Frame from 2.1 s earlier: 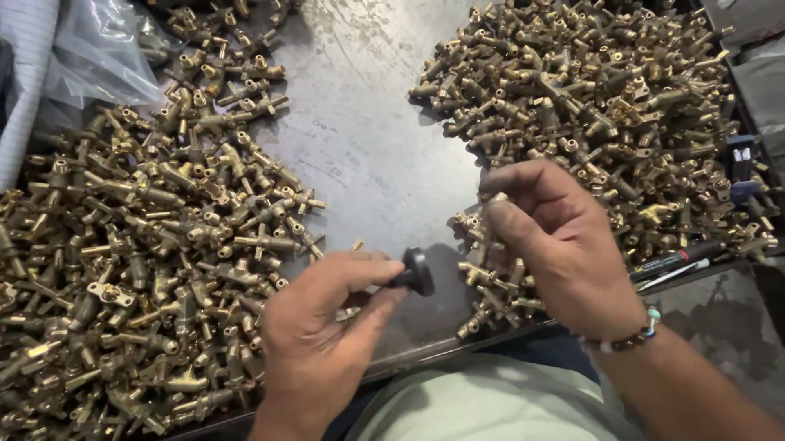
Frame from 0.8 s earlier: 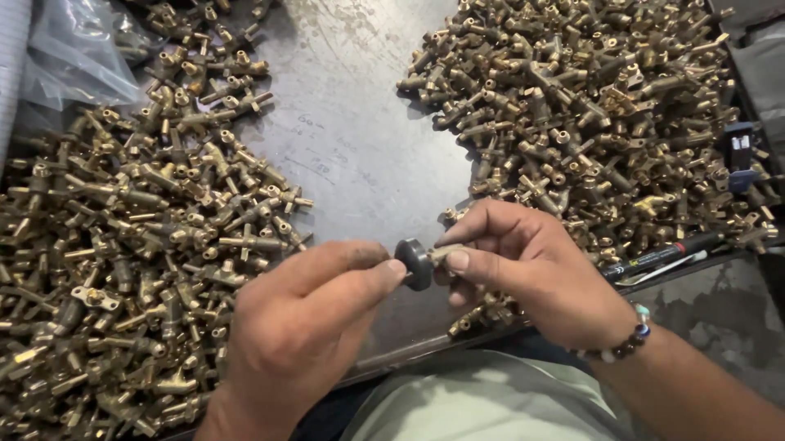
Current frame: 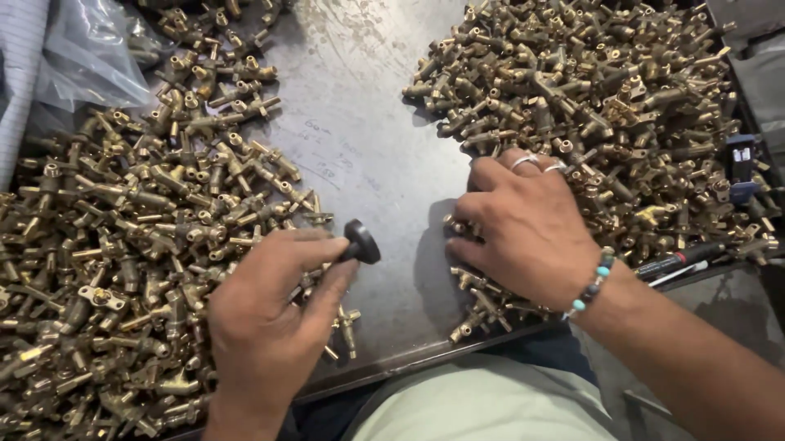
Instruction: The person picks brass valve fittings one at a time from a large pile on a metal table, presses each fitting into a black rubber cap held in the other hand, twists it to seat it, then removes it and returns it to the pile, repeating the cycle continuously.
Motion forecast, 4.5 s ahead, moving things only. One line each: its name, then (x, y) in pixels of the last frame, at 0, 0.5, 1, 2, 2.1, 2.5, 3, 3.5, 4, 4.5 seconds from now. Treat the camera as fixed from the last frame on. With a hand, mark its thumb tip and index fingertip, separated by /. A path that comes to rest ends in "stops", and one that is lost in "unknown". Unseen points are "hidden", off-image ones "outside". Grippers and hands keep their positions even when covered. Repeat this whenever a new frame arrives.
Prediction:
black rubber cap: (359, 243) (424, 258) (433, 266) (284, 238) (321, 242) (383, 253) (427, 265) (410, 272) (266, 259) (343, 255)
brass valve fitting: (459, 225) (474, 238) (460, 261) (356, 211) stops
brass valve fitting: hidden hidden hidden hidden hidden (471, 252) (457, 261) (446, 265) (363, 261) hidden
left hand: (348, 264)/(332, 242) (408, 280)/(399, 254) (412, 288)/(411, 259) (276, 265)/(245, 250) (309, 264)/(286, 249) (369, 278)/(359, 254) (408, 284)/(404, 262) (389, 285)/(387, 268) (257, 289)/(231, 273) (331, 280)/(315, 255)
right hand: (454, 245)/(471, 219) (486, 244)/(485, 222) (475, 272)/(467, 251) (460, 257)/(448, 226) (467, 275)/(464, 255) (460, 265)/(481, 255) (472, 232)/(474, 258) (452, 289)/(441, 254) (422, 276)/(393, 242) (467, 212)/(472, 202)

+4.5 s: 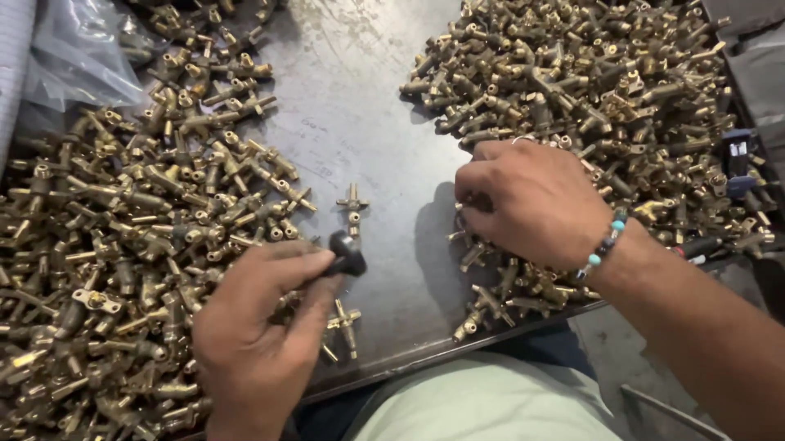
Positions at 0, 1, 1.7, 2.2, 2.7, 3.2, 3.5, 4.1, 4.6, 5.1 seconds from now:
black rubber cap: (346, 254) (434, 253) (424, 279) (279, 230) (378, 244) (388, 243) (411, 249) (418, 271) (305, 235) (398, 264)
brass valve fitting: (467, 203) (460, 245) (452, 275) hidden hidden hidden hidden hidden hidden hidden
brass valve fitting: hidden hidden (477, 229) (477, 229) (432, 219) (452, 236) (446, 252) (450, 266) (404, 225) (325, 210)
left hand: (334, 279)/(318, 254) (419, 273)/(412, 250) (400, 289)/(399, 275) (265, 248)/(240, 237) (362, 267)/(352, 244) (373, 267)/(363, 239) (390, 268)/(388, 245) (398, 284)/(399, 267) (307, 261)/(288, 249) (382, 280)/(377, 261)
right hand: (468, 212)/(473, 202) (481, 222)/(463, 238) (463, 261)/(463, 292) (470, 233)/(462, 198) (433, 235)/(441, 217) (470, 233)/(456, 220) (463, 245)/(444, 244) (450, 275)/(443, 260) (489, 239)/(440, 193) (458, 245)/(458, 226)

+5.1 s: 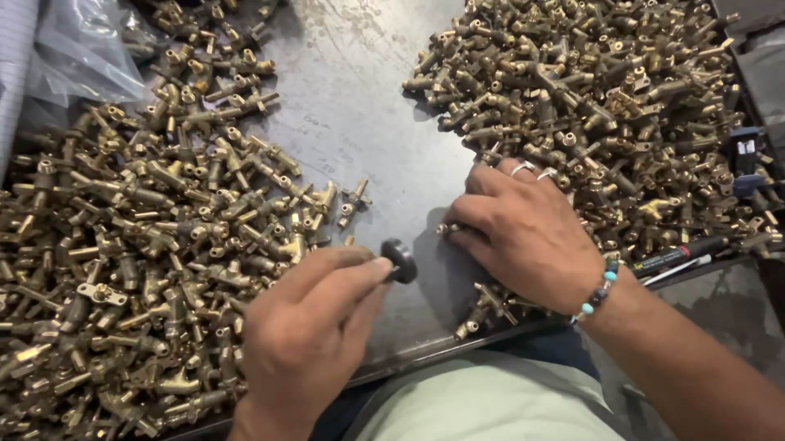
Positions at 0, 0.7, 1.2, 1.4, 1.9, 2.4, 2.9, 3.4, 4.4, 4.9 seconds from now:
black rubber cap: (397, 261) (444, 267) (441, 269) (428, 268) (334, 246) (420, 253) (442, 256) (460, 269) (443, 272) (435, 269)
brass valve fitting: (456, 228) (469, 263) (467, 267) (458, 261) (386, 272) stops
brass valve fitting: hidden hidden hidden hidden (477, 145) (479, 225) (473, 259) (475, 259) (464, 271) (454, 264)
left hand: (382, 277)/(376, 259) (424, 284)/(420, 257) (418, 285)/(414, 262) (403, 287)/(405, 268) (321, 267)/(304, 243) (403, 272)/(396, 251) (422, 275)/(421, 252) (430, 293)/(449, 273) (427, 294)/(426, 270) (411, 282)/(404, 258)
right hand: (458, 242)/(458, 223) (479, 266)/(474, 246) (475, 268)/(468, 257) (466, 263)/(458, 263) (499, 173)/(484, 163) (475, 201)/(457, 196) (478, 216)/(454, 250) (471, 220)/(468, 258) (468, 256)/(458, 274) (460, 243)/(460, 269)

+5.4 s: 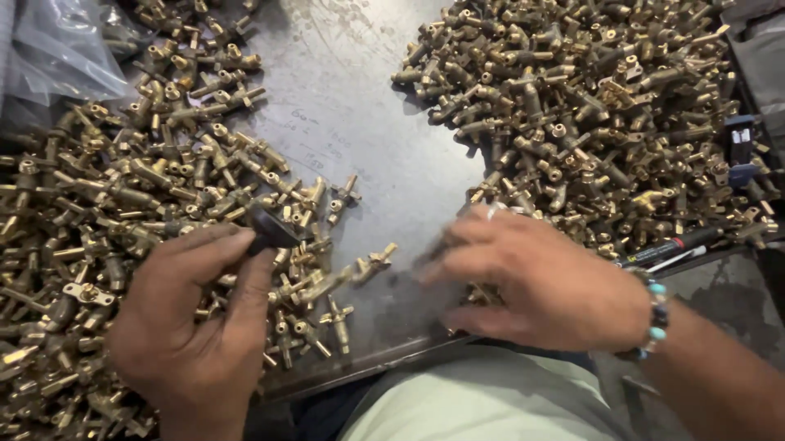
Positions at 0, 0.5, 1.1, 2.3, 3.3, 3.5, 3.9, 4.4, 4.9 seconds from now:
black rubber cap: (271, 229) (349, 240) (417, 269) (394, 251) (421, 269) (438, 271) (448, 274) (435, 277) (326, 242)
brass valve fitting: hidden (439, 277) (461, 250) (475, 226) hidden hidden hidden hidden hidden
brass valve fitting: hidden hidden hidden hidden (476, 262) (475, 262) (478, 269) (466, 273) (399, 254)
left hand: (270, 246)/(243, 237) (336, 264)/(321, 242) (401, 288)/(392, 263) (380, 269)/(371, 256) (400, 295)/(399, 265) (414, 294)/(415, 267) (422, 292)/(424, 271) (420, 302)/(416, 271) (326, 271)/(311, 252)
right hand: (444, 316)/(414, 268) (442, 287)/(440, 270) (484, 243)/(469, 229) (488, 234)/(474, 225) (487, 284)/(477, 249) (491, 263)/(472, 253) (487, 268)/(467, 275) (475, 281)/(461, 271) (444, 280)/(422, 220)

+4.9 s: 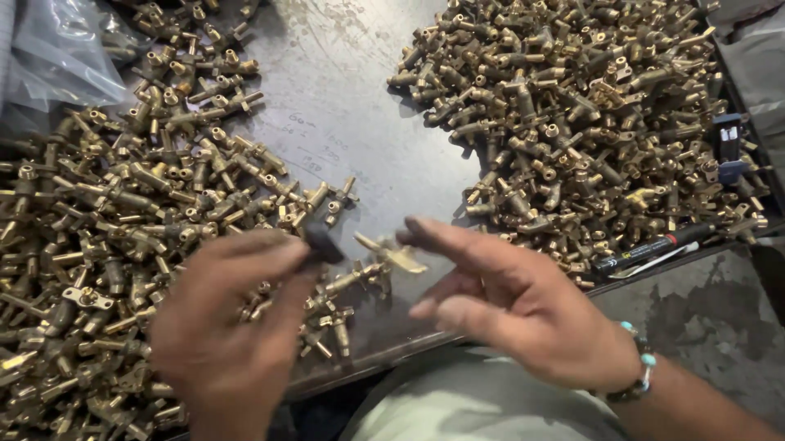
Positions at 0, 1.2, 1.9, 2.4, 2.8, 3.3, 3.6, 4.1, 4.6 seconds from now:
black rubber cap: (320, 244) (440, 272) (451, 279) (415, 276) (384, 284) (370, 270) (398, 268) (430, 249) (454, 262)
brass valve fitting: hidden (475, 254) (472, 262) (449, 270) (448, 255) hidden hidden hidden hidden
brass valve fitting: hidden (481, 175) (481, 175) (481, 175) (481, 175) (481, 175) (487, 176) (499, 197) (480, 256)
left hand: (320, 273)/(305, 254) (417, 292)/(415, 270) (429, 297)/(436, 277) (395, 286)/(397, 266) (381, 306)/(378, 290) (359, 291)/(345, 271) (387, 288)/(378, 268) (412, 275)/(408, 248) (430, 277)/(430, 248)
right hand: (437, 280)/(415, 221) (497, 217)/(480, 235) (481, 240)/(475, 265) (459, 276)/(447, 264) (469, 256)/(463, 275) (503, 225)/(501, 187) (498, 195)/(503, 173) (509, 212)/(520, 190) (489, 271)/(486, 247)

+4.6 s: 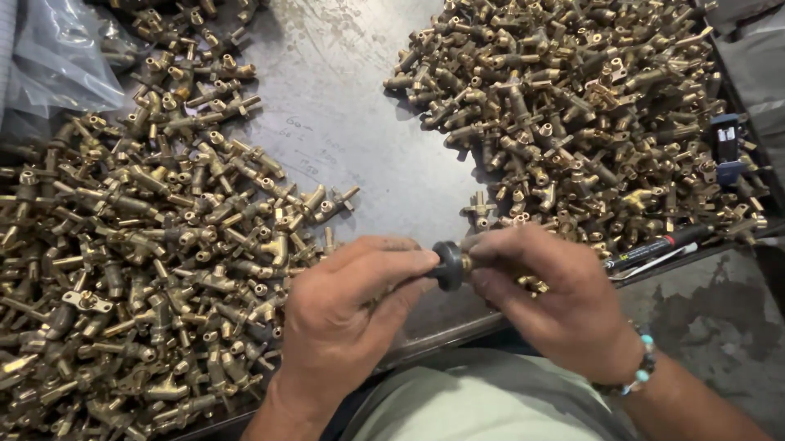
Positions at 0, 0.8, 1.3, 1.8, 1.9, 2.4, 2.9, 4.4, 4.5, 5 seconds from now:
black rubber cap: (446, 266) (380, 253) (340, 247) (393, 254) (400, 256) (425, 257) (426, 266) (421, 264) (367, 244) (382, 249)
brass valve fitting: (473, 258) (453, 244) (408, 238) stops
brass valve fitting: hidden hidden (460, 212) (454, 220) (462, 235) (459, 255) (460, 266) (464, 253) (448, 231) hidden
left hand: (423, 280)/(422, 252) (362, 273)/(357, 255) (330, 272)/(315, 250) (376, 278)/(368, 255) (386, 278)/(377, 251) (408, 280)/(407, 254) (410, 291)/(408, 261) (400, 284)/(404, 267) (366, 267)/(355, 248) (363, 272)/(355, 248)
right hand: (483, 274)/(479, 250) (485, 242)/(472, 233) (456, 239)/(478, 219) (462, 238)/(466, 207) (483, 238)/(477, 219) (479, 250)/(459, 259) (473, 264)/(458, 259) (475, 253)/(468, 282) (491, 223)/(474, 240) (484, 255)/(469, 228)

